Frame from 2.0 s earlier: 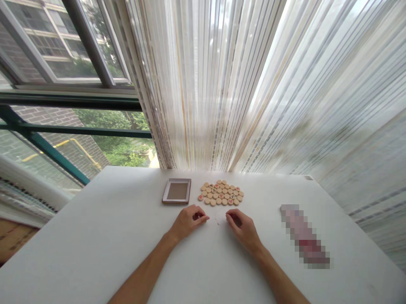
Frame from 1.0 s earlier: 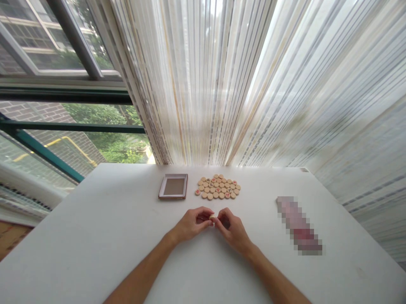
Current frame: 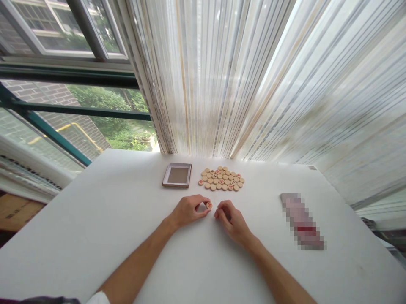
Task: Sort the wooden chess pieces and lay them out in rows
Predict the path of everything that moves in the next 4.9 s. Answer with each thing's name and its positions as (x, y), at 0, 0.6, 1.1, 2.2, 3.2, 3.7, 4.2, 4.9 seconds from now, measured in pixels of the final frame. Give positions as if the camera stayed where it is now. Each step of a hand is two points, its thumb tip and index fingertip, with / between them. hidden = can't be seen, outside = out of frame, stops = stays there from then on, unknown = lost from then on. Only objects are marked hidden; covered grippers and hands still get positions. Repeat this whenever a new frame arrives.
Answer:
round wooden chess piece with red character: (209, 205) hidden hidden (201, 201) (201, 200) hidden hidden hidden
round wooden chess piece with red character: (231, 187) (231, 187) (231, 187) (231, 187) (226, 201) (216, 211) (214, 212) (217, 208)
left hand: (207, 210)/(211, 203) (204, 202)/(206, 201) (205, 201)/(205, 200) (202, 204)/(204, 198) (199, 204)/(204, 197) (214, 212)/(213, 206) (217, 213)/(214, 209) (216, 214)/(216, 206)
right hand: (220, 210)/(219, 209) (218, 212)/(215, 208) (217, 213)/(213, 212) (234, 199)/(231, 195) (227, 204)/(225, 199) (219, 217)/(215, 208) (218, 216)/(215, 210) (218, 211)/(218, 204)

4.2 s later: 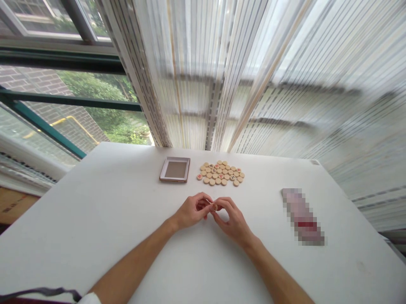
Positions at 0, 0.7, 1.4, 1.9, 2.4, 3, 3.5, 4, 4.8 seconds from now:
right hand: (216, 211)/(213, 205) (216, 206)/(216, 198) (220, 201)/(216, 201) (219, 203)/(215, 200) (219, 202)/(216, 202) (214, 209)/(212, 203) (218, 205)/(213, 201) (217, 205)/(214, 204) (214, 210)/(210, 203)

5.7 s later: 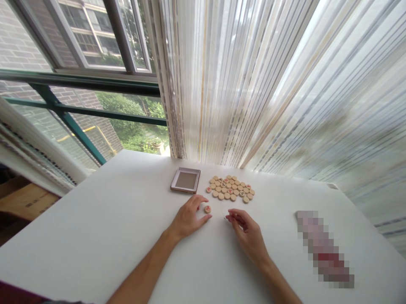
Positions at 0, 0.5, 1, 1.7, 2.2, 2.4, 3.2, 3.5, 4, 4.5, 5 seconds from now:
round wooden chess piece with red character: (230, 218) (228, 220) (227, 217) (219, 209) stops
left hand: (210, 215)/(209, 203) (208, 213)/(208, 203) (208, 213)/(208, 203) (208, 212)/(208, 204) (209, 212)/(208, 204) (209, 213)/(208, 204) (208, 212)/(208, 203) (208, 212)/(208, 204) (208, 212)/(208, 204) (210, 212)/(210, 202) (219, 227)/(217, 220)
right hand: (232, 217)/(229, 212) (228, 222)/(228, 220) (230, 214)/(226, 216) (218, 210)/(217, 209) (217, 209)/(219, 206) (217, 209)/(220, 207) (238, 192)/(227, 184) (236, 191)/(227, 186) (231, 192)/(225, 188) (244, 188)/(239, 184) (222, 229)/(216, 227)

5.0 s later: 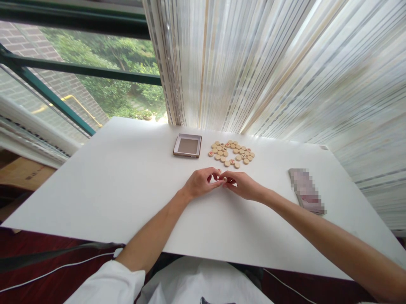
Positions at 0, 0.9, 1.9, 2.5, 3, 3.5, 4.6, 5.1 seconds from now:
left hand: (223, 182)/(221, 177) (217, 185)/(220, 180) (225, 181)/(223, 179) (229, 184)/(224, 181) (228, 182)/(227, 182) (230, 188)/(223, 183) (227, 182)/(228, 178) (225, 185)/(229, 181)
right hand: (225, 184)/(220, 183) (225, 188)/(226, 183) (222, 183)/(227, 179) (221, 186)/(227, 183) (221, 189)/(231, 186) (224, 188)/(232, 191) (227, 184)/(233, 187) (226, 187)/(232, 191)

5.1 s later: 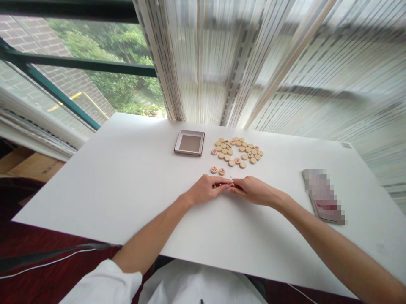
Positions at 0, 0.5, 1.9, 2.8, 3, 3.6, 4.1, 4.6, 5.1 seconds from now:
round wooden chess piece with red character: (232, 184) (230, 184) (239, 186) (247, 180) (248, 180) (247, 181) (246, 179) (244, 178) (242, 182)
left hand: (228, 187)/(233, 182) (229, 189)/(234, 180) (241, 188)/(237, 184) (245, 187)/(248, 178) (245, 187)/(248, 178) (247, 187)/(251, 179) (245, 184)/(247, 176) (244, 182)/(246, 176) (244, 180)/(240, 181)
right hand: (229, 189)/(236, 194) (232, 184)/(241, 199) (236, 191)/(244, 196) (246, 182)/(244, 189) (247, 181)/(245, 190) (251, 178)/(249, 191) (249, 180)/(249, 189) (246, 182)/(245, 187) (243, 187)/(246, 184)

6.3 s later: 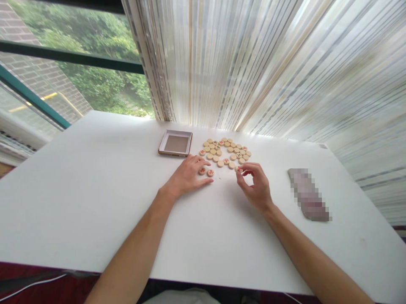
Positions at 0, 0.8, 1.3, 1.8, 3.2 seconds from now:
round wooden chess piece with red character: (239, 171) (218, 175) stops
round wooden chess piece with red character: (226, 161) (226, 161) (226, 161) (226, 161) (227, 173)
left hand: (212, 180)/(212, 166) (212, 176)/(213, 170) (213, 177)/(214, 171) (217, 182)/(216, 168) (222, 174)/(220, 167)
right hand: (239, 174)/(241, 169) (222, 179)/(219, 178) (221, 180)/(220, 178) (232, 171)/(228, 160) (229, 179)/(228, 172)

